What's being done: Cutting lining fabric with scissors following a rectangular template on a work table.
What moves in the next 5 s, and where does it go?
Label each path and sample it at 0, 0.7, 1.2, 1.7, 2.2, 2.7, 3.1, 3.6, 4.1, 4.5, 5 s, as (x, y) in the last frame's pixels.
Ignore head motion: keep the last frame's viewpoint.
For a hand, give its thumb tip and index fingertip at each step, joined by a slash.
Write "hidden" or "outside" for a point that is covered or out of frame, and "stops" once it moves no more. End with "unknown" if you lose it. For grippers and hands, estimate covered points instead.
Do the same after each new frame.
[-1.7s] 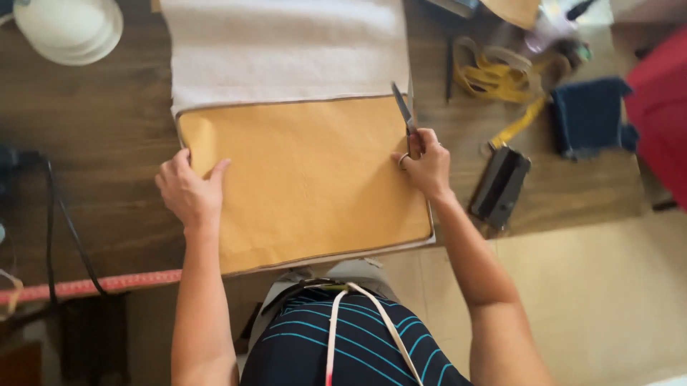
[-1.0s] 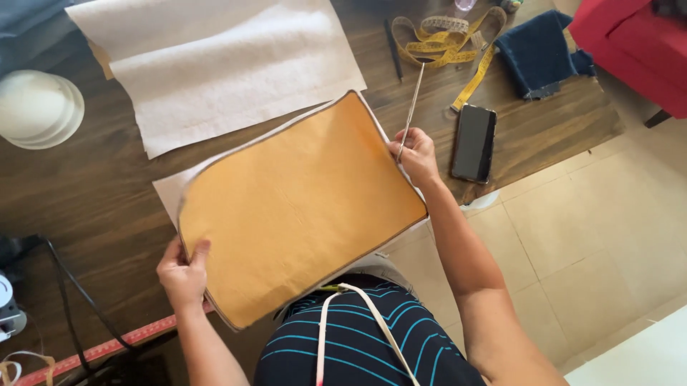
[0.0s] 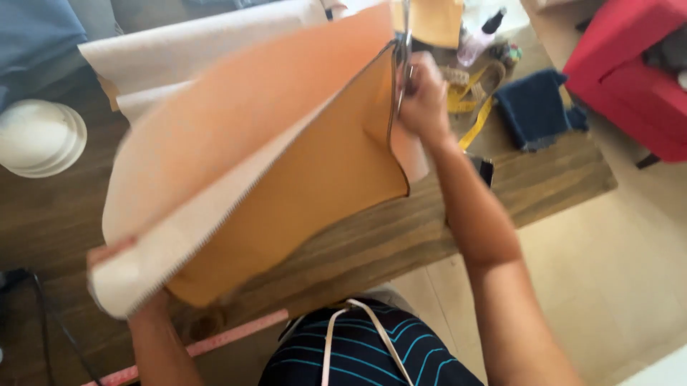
yellow rectangular template: (306, 182) (257, 137) (283, 182) (323, 264) (316, 237) (287, 241) (278, 234) (279, 228) (280, 227) (280, 224) (276, 219)
metal scissors: (405, 54) outside (363, 111) (414, 159) (396, 127) (411, 170) (402, 171) (405, 177) (402, 176) (399, 171) (398, 168)
large white lining sheet: (177, 59) (177, 59) (210, 107) (272, 152) (250, 159) (188, 336) stops
white lining piece: (247, 129) outside (406, 16) stops
left hand: (136, 240)/(133, 246) (160, 162)/(150, 167) (202, 228)/(196, 235) (232, 299)/(223, 307) (197, 273)/(201, 272) (185, 237)/(182, 241) (160, 232)/(162, 243) (168, 232)/(165, 241) (166, 232)/(163, 241) (174, 237)/(168, 242) (163, 232)/(163, 240)
right hand: (403, 86)/(401, 80) outside (368, 140)/(379, 121) (399, 196)/(419, 181) (383, 171)/(397, 151) (393, 201)/(406, 192) (384, 194)/(398, 189) (390, 190)/(402, 182) (386, 177)/(396, 173) stops

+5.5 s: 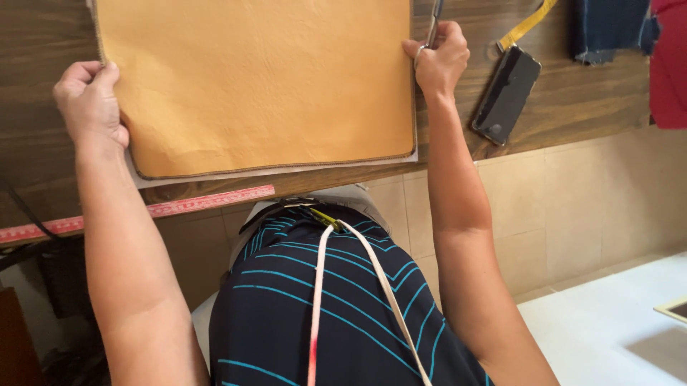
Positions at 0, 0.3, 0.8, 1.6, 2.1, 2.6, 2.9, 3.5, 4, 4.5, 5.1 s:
yellow rectangular template: (261, 66) (260, 65) (266, 65) (258, 65) (250, 55) (253, 61) stops
metal scissors: (434, 24) (435, 22) (435, 5) outside outside (470, 8) outside outside outside outside outside
left hand: (115, 65)/(108, 73) (114, 66)/(109, 75) (120, 62)/(118, 65) (127, 69)/(82, 78) (211, 73)/(159, 26) (265, 50)/(239, 5) (313, 8)/outside outside stops
right hand: (406, 43)/(428, 38) (413, 43)/(428, 34) (413, 36)/(434, 22) (408, 29)/(430, 19) (409, 27)/(432, 19) (471, 34)/(478, 35) outside outside outside outside outside

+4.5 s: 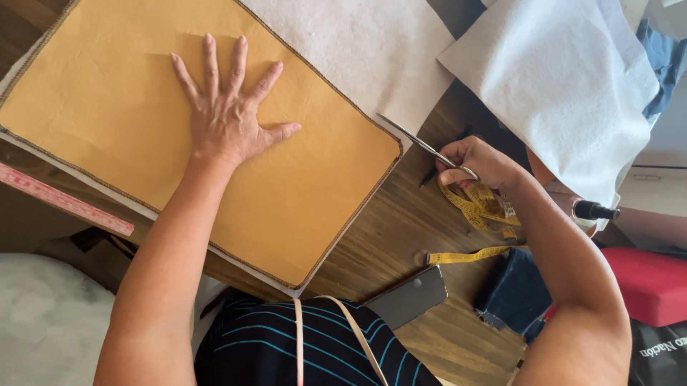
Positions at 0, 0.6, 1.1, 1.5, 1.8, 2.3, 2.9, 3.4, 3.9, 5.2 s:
metal scissors: (427, 148) (412, 135) (399, 128) (377, 113) (374, 110) (356, 95) (332, 70) (311, 51) (294, 36) outside
left hand: (299, 129)/(280, 61) (298, 129)/(279, 58) (296, 129)/(277, 59) (295, 129)/(275, 61) (295, 130)/(275, 60) (297, 129)/(267, 54) (291, 122)/(238, 45) (285, 120)/(232, 51) (286, 118)/(231, 49) (280, 123)/(226, 54)
right hand: (436, 181)/(448, 178) (423, 168)/(436, 165) (408, 160)/(420, 159) (385, 142)/(395, 136) (384, 140)/(385, 135) (367, 129)/(376, 122) (327, 102)/(341, 95) (315, 87)/(330, 76) (303, 74)/(319, 62) (226, 14)/(253, 13)

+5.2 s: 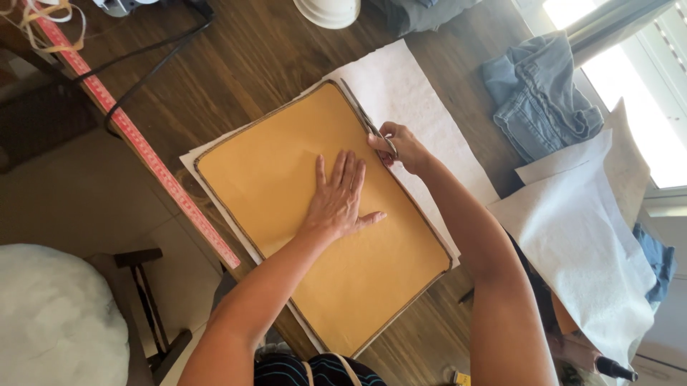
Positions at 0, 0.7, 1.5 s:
metal scissors: (371, 125) (370, 112) (403, 112)
right hand: (364, 139)/(376, 141) (364, 131)/(377, 126) (404, 145)/(418, 129)

